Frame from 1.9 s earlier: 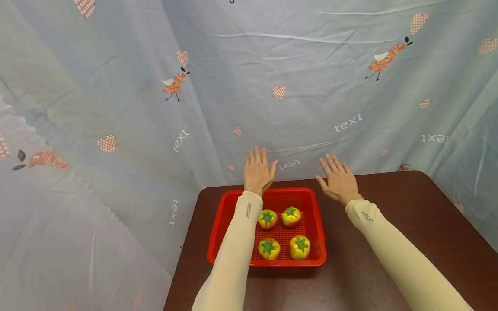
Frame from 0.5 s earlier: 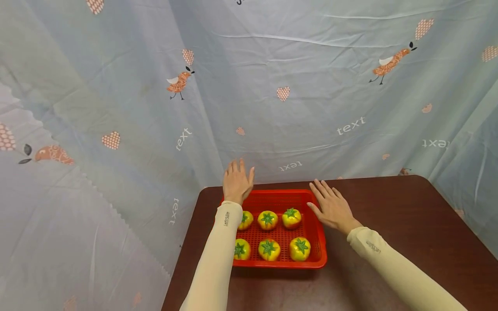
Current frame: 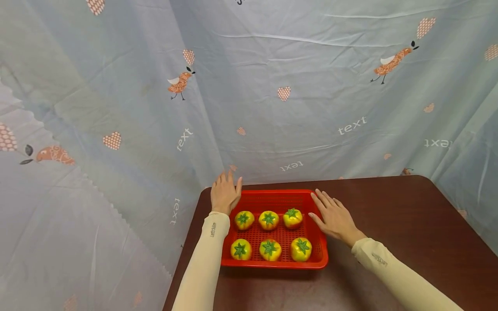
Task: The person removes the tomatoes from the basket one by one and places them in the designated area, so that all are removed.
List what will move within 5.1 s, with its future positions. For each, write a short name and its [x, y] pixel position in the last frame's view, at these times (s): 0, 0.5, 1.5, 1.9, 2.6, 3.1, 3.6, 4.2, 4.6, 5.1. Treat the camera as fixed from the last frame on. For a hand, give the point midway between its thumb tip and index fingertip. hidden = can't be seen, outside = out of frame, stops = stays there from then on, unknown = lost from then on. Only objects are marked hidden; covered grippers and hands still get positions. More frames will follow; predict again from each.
left hand: [226, 174] [223, 181] [212, 191] [212, 200] [214, 203] [215, 204] unknown
right hand: [300, 203] [299, 209] [300, 212] [300, 212] [299, 214] [292, 216] [275, 229] [277, 240] [285, 249] [283, 242]

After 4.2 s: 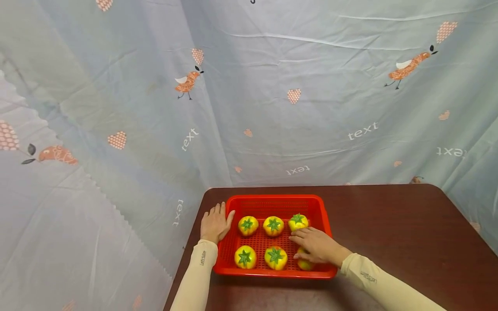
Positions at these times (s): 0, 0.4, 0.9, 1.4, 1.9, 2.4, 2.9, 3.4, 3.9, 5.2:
yellow tomato with green top: [306, 258] [306, 258] [304, 253] [302, 238] [307, 220] [320, 202] [336, 196] [345, 204] [346, 211] [343, 217]
right hand: [282, 247] [290, 256] [288, 249] [287, 235] [291, 218] [304, 200] [321, 194] [330, 201] [330, 208] [326, 214]

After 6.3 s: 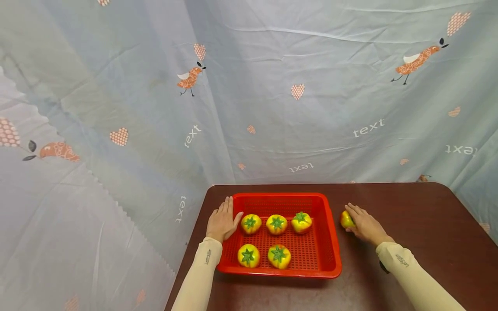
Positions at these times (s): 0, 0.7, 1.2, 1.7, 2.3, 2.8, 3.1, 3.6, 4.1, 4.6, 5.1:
right hand: [334, 216] [334, 215] [329, 207] [324, 198] [314, 192] [304, 193] [298, 195] [292, 201] [289, 216] [283, 218] [273, 211]

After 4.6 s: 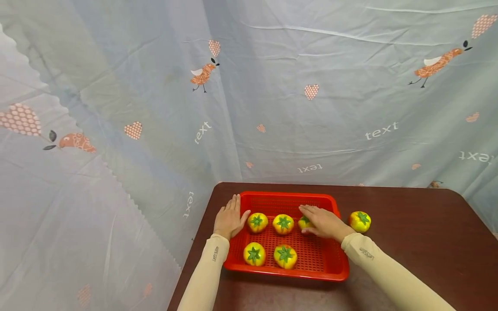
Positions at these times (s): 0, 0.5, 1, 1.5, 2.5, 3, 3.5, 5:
yellow tomato with green top: [283, 224] [283, 224] [283, 224] [282, 224] [284, 222] [290, 219] [289, 216] [295, 184]
left hand: [235, 202] [234, 203] [234, 203] [235, 202] [235, 203] [236, 204] [235, 204] [237, 180]
right hand: [291, 218] [281, 211] [274, 221] [271, 220] [272, 218] [277, 216] [277, 213] [285, 181]

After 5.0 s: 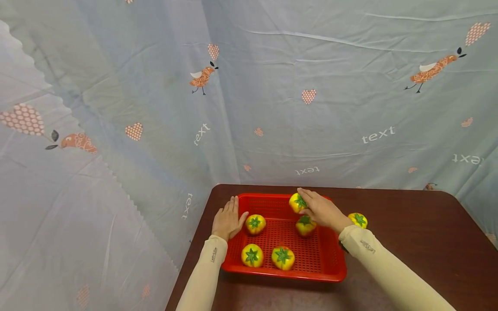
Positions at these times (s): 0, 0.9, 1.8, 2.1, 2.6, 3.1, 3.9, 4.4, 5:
yellow tomato with green top: [299, 203] [311, 204] [332, 202] [341, 201] [356, 204] [365, 203] [386, 204] [392, 223] [394, 227]
right hand: [288, 200] [300, 200] [322, 199] [330, 199] [345, 201] [354, 200] [373, 202] [380, 220] [382, 225]

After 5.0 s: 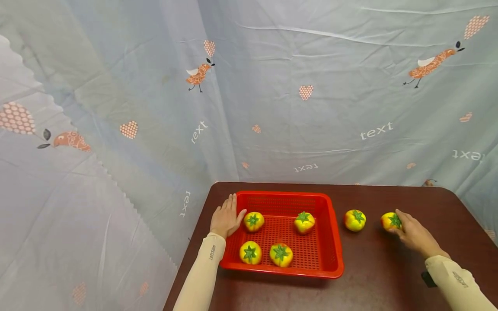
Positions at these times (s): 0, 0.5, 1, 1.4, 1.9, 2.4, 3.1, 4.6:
right hand: [380, 220] [378, 223] [379, 225] [378, 225] [380, 223] [380, 222] [377, 220] [332, 202]

